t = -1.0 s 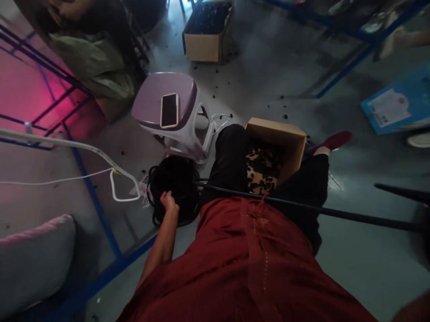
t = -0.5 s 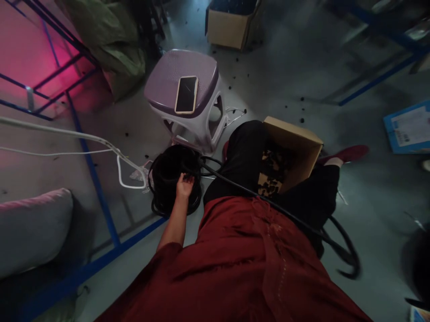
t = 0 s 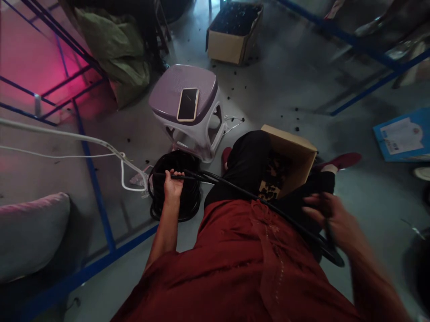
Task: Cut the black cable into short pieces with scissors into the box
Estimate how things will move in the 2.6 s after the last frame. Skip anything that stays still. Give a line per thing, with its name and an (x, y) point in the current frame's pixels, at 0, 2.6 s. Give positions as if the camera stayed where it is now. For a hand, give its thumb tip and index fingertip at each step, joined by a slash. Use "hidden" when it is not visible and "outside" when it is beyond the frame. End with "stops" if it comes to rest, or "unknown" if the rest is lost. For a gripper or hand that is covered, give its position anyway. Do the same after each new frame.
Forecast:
black cable: (235, 188) (262, 174)
black-handled scissors: (326, 213) (339, 210)
left hand: (167, 171)/(173, 171) (225, 168)/(228, 169)
right hand: (293, 208)/(299, 192) (323, 211)/(334, 200)

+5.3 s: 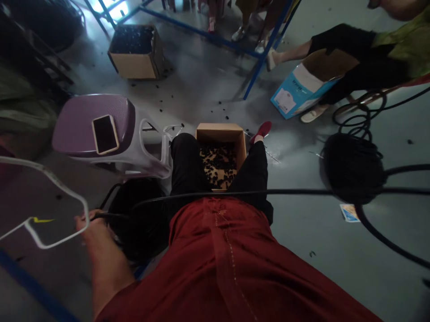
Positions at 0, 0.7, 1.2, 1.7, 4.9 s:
black cable: (225, 192) (199, 170) (183, 176) (153, 195) (208, 161)
black-handled scissors: hidden hidden (245, 168) (168, 188) (278, 143)
left hand: (76, 215)/(83, 215) (90, 213)/(94, 215) (98, 209)/(106, 204) (102, 206)/(111, 201) (144, 193)/(146, 187)

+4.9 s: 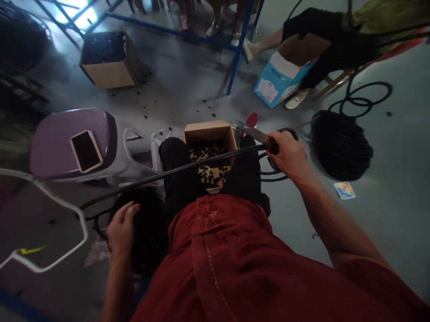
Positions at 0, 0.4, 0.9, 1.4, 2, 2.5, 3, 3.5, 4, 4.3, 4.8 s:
black cable: (195, 165) (211, 162) (159, 152) (166, 161) (159, 168) (183, 165) (165, 173) (165, 168) (210, 183) (206, 177) (211, 168)
black-handled scissors: (261, 137) (239, 135) (257, 121) (240, 133) (211, 157) (238, 152) (204, 173) (213, 173) (230, 175) (229, 159) (227, 161)
left hand: (133, 207)/(135, 200) (205, 174)/(203, 168) unknown
right hand: (268, 150)/(267, 137) (245, 146)/(243, 130) (254, 133)/(257, 123) (246, 145)/(244, 134) (220, 168)/(215, 158) (238, 159)/(239, 150) (213, 182)/(207, 172) (219, 183)/(213, 174) (227, 183)/(220, 172) (230, 177)/(226, 166) (222, 169)/(221, 159)

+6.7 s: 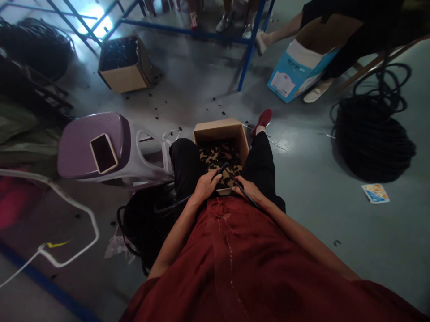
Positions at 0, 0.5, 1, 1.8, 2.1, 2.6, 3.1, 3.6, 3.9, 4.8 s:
black-handled scissors: (237, 183) (237, 183) (238, 183) (237, 184) (236, 183) (237, 181) (237, 180) (237, 183) (237, 182) (243, 158)
left hand: (220, 176)/(222, 170) (218, 173)/(224, 179) (219, 175)/(220, 176) (216, 183)/(217, 180) (213, 184)/(216, 188) (215, 179)/(217, 180) (216, 180)/(215, 174) (213, 178)/(215, 181) (211, 177)/(213, 185) (224, 183)/(226, 185)
right hand: (235, 188)/(231, 181) (236, 189)/(232, 183) (235, 188)/(232, 179) (237, 190)/(234, 184) (238, 189)/(234, 184) (237, 188)/(234, 178) (234, 187)/(233, 178) (237, 188)/(236, 183) (237, 187)/(237, 184) (232, 167)/(235, 159)

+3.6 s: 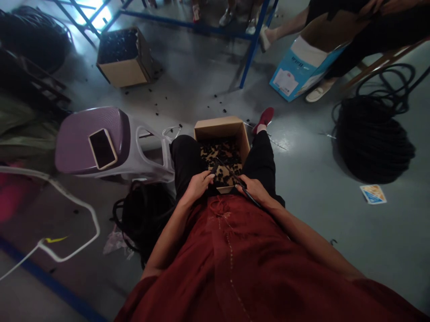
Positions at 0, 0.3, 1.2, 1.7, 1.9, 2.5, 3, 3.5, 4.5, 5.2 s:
black cable: (214, 171) (213, 170) (226, 173) (224, 174) (218, 166) (213, 162) (214, 164) (215, 165) (219, 166) (218, 170)
black-handled scissors: (238, 182) (238, 180) (245, 156) (248, 156) (248, 153) (240, 180) (238, 179) stops
left hand: (214, 176)/(216, 179) (212, 175)/(213, 183) (225, 181)/(227, 183) (220, 180)/(223, 173) (214, 174)/(216, 168) (209, 169)/(211, 164) (209, 170)/(212, 165) (212, 172)/(214, 167) (218, 170)/(216, 180) (219, 175)/(218, 172)
right hand: (238, 186)/(236, 182) (237, 186)/(237, 182) (234, 166)/(236, 157) (237, 164)/(239, 156) (238, 164)/(240, 157) (235, 186)/(235, 176) (231, 184)/(231, 176) (233, 183)/(231, 178) stops

